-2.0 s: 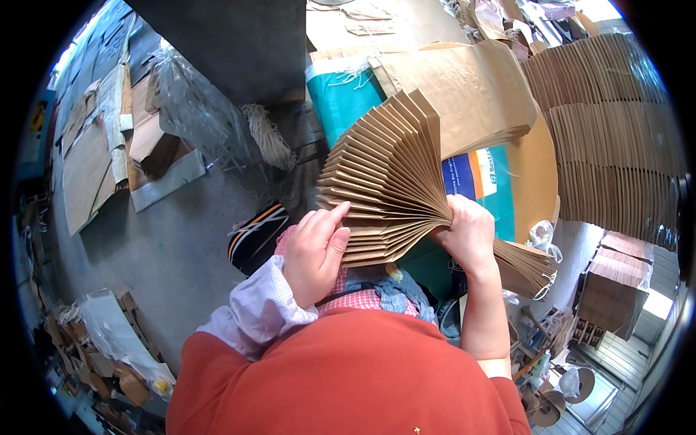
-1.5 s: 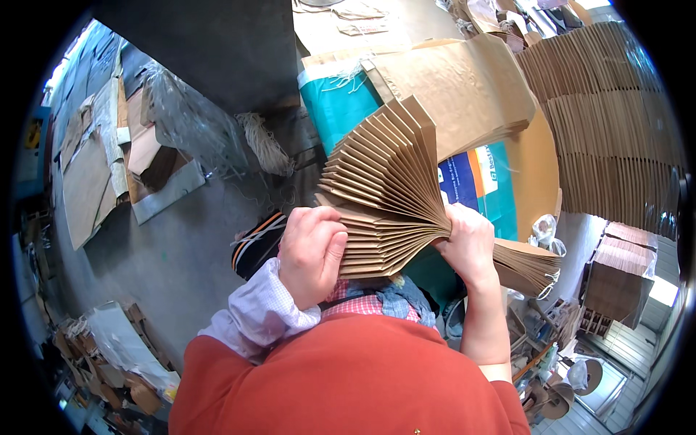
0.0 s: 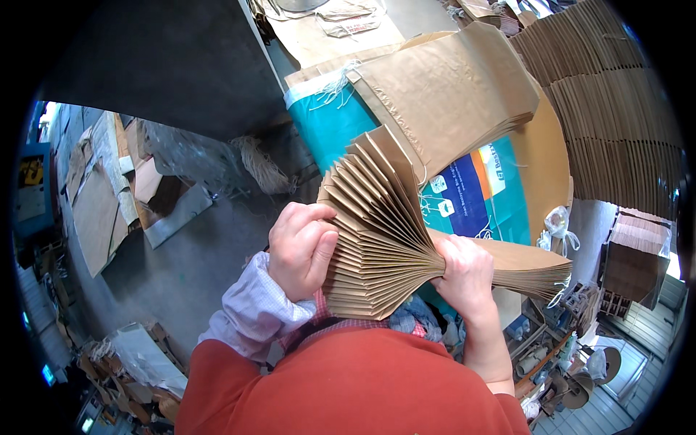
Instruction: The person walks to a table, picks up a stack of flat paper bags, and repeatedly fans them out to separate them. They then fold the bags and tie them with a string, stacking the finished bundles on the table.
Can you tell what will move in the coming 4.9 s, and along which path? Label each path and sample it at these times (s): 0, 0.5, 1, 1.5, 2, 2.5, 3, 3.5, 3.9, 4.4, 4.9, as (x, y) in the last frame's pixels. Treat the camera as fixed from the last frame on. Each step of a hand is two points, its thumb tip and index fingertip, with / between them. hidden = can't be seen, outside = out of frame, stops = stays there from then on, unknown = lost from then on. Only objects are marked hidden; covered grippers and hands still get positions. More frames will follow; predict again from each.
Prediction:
stack of brown paper bags: (419, 252) (420, 254) (424, 255) (426, 260) (453, 258) (467, 267) (466, 262) (468, 263) (469, 263) (487, 306) (528, 295)
brown paper bag: hidden hidden hidden (445, 230) (467, 231) (539, 38) (462, 91) (461, 101) (461, 101) (461, 101) hidden
left hand: (336, 231)/(330, 228) (346, 220)/(339, 209) (362, 200)/(365, 169) (379, 207)/(362, 182) (415, 272)/(420, 258) (408, 280)/(407, 276) (409, 286)/(413, 281) (407, 278)/(408, 275) (405, 260)/(403, 258) (355, 260)/(367, 250) (560, 199)/(556, 197)
right hand: (437, 264)/(438, 250) (438, 263)/(438, 252) (436, 266)/(438, 252) (435, 267)/(438, 257) (474, 245)/(472, 236) (603, 103)/(593, 96) (506, 118)/(514, 123) (483, 308)/(486, 262) (509, 285)/(509, 280) (516, 335)/(518, 328) (483, 381)/(488, 380)

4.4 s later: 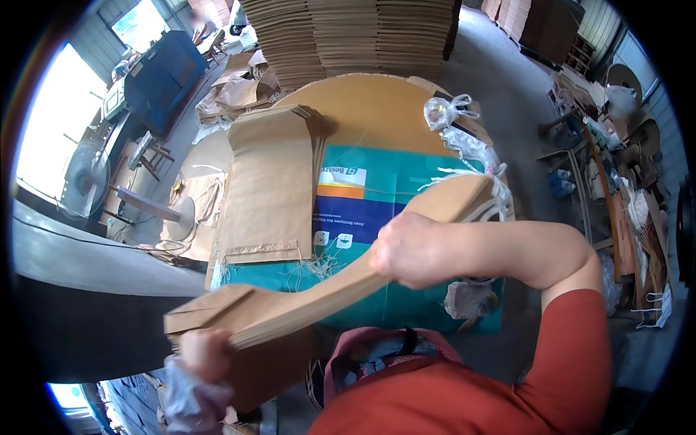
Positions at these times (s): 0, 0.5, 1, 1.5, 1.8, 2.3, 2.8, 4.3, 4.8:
stack of brown paper bags: (332, 291) (324, 263) (399, 196) (386, 223) (383, 222) (379, 225) (387, 237) (393, 241) (386, 244)
left hand: (226, 348)/(230, 340) (269, 189)/(270, 190) (325, 170)/(324, 149) (338, 277)/(332, 280) (332, 278)/(328, 289) (321, 279)/(319, 286) (324, 289)/(316, 282) (377, 155)/(371, 137) (321, 294)/(315, 296)
right hand: (402, 269)/(396, 264) (426, 333)/(440, 324) (342, 239)/(342, 241) (387, 254)/(402, 243) (423, 273)/(443, 274) (421, 279)/(431, 288) (420, 299)/(439, 288) (421, 156)/(434, 139) (418, 306)/(436, 303)

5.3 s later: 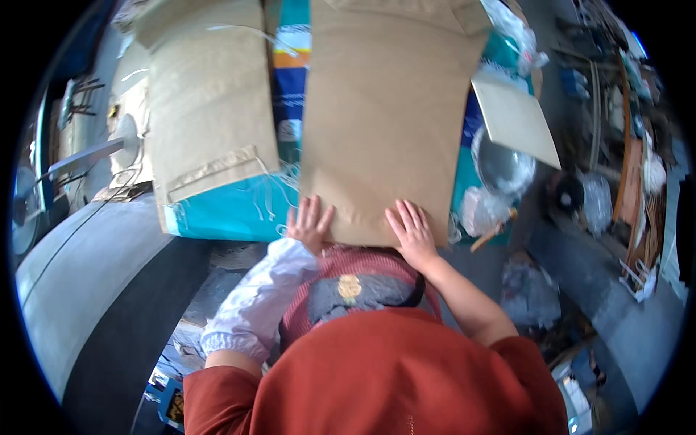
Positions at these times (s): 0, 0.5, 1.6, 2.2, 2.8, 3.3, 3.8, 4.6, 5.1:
stack of brown paper bags: (383, 120) (389, 53) stops
stack of brown paper bags: (210, 98) (210, 98) (214, 88) (223, 144) (223, 125) (197, 159) (200, 177) (221, 192) (300, 155)
left hand: (330, 242)/(332, 206) (223, 193)/(197, 183) (164, 160)/(164, 172) (182, 215)/(188, 222) (242, 185)/(266, 171) (204, 195)/(186, 185) (136, 193)/(131, 185) (137, 208)/(128, 194) (186, 194)/(161, 172)
right hand: (394, 247)/(390, 213) (331, 209)/(337, 177) (255, 142)/(270, 140) (264, 151)/(286, 150) (165, 79)/(174, 57) (274, 155)/(267, 129) (312, 169)/(316, 155) (272, 150)/(275, 145) (461, 179)/(513, 127)

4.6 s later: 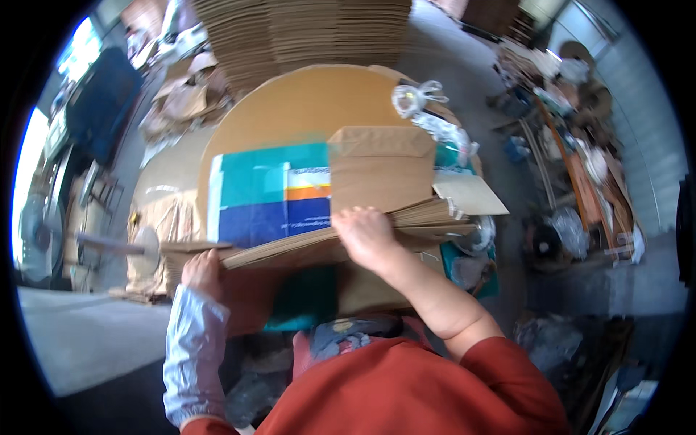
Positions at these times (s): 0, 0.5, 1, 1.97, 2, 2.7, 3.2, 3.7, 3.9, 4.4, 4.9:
stack of brown paper bags: (315, 250) (356, 229) (348, 227) (299, 242) (300, 244) (308, 264) (305, 262) (262, 263) (259, 266) (255, 268) (239, 284)
left hand: (222, 272)/(219, 259) (280, 259)/(262, 242) (284, 256)/(262, 236) (288, 251)/(276, 245) (288, 251)/(277, 245) (244, 291)/(240, 285) (247, 273)/(246, 263) (273, 327)/(221, 320) (274, 330)/(228, 304) (192, 297)/(203, 275) (231, 359)/(234, 350)
right hand: (344, 228)/(345, 225) (439, 233)/(457, 196) (446, 198)/(415, 185) (330, 243)/(317, 213) (328, 239)/(320, 218) (382, 237)/(381, 228) (286, 272)/(280, 258) (271, 273)/(267, 259) (267, 274)/(264, 260) (268, 274)/(263, 261) (272, 271)/(265, 258)

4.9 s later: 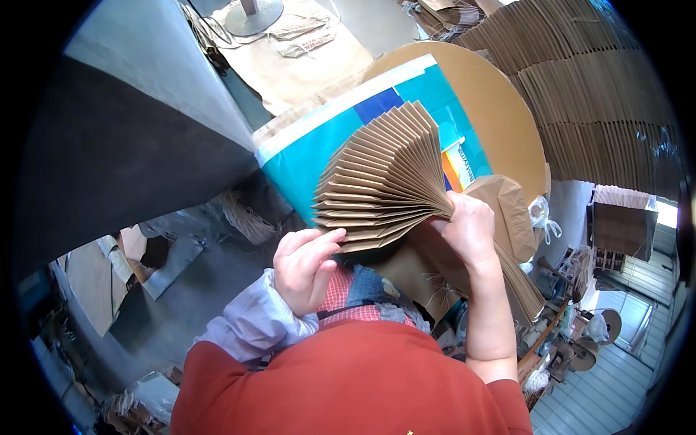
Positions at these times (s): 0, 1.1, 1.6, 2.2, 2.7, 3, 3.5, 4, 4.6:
stack of brown paper bags: (422, 201) (423, 201) (426, 202) (426, 202) (429, 200) (430, 201) (429, 202) (429, 205) (471, 234)
left hand: (335, 257)/(338, 245) (344, 203)/(347, 184) (347, 190)/(346, 186) (359, 175)/(353, 176) (367, 158)/(368, 149) (372, 153)/(365, 153) (389, 140)/(386, 135) (400, 134)/(407, 120) (429, 214)/(479, 182)
right hand: (431, 218)/(444, 205) (433, 220)/(448, 211) (434, 221)/(450, 213) (436, 225)/(447, 209) (438, 219)/(450, 214) (437, 219)/(450, 215) (448, 217)/(450, 215) (441, 218)/(447, 215) (432, 205)/(430, 207)

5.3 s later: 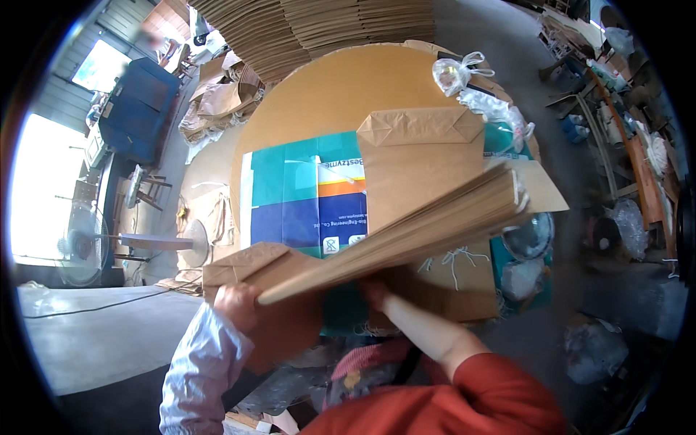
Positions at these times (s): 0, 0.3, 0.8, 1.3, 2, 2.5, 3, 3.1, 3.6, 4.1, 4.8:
stack of brown paper bags: (375, 256) (386, 301) (442, 346) (483, 190) (427, 223) (425, 230) (426, 233) (422, 223) stops
left hand: (258, 307)/(261, 298) (267, 365)/(274, 351) (258, 389)/(264, 375) (396, 331)/(400, 320) (370, 249)/(375, 252) (363, 259)/(368, 261) (360, 277)/(365, 278) (357, 275)/(361, 276) (398, 234)/(380, 254) (394, 292)/(385, 280) (380, 301)/(362, 283)
right hand: (359, 276)/(357, 271) (361, 266)/(352, 262) (460, 303)/(446, 298) (602, 224)/(580, 217) (503, 235)/(478, 238) (498, 267)/(488, 271) (504, 275)/(493, 277) (503, 277)/(500, 280) (447, 221)/(459, 221) (474, 283)/(486, 268) (471, 297)/(486, 279)

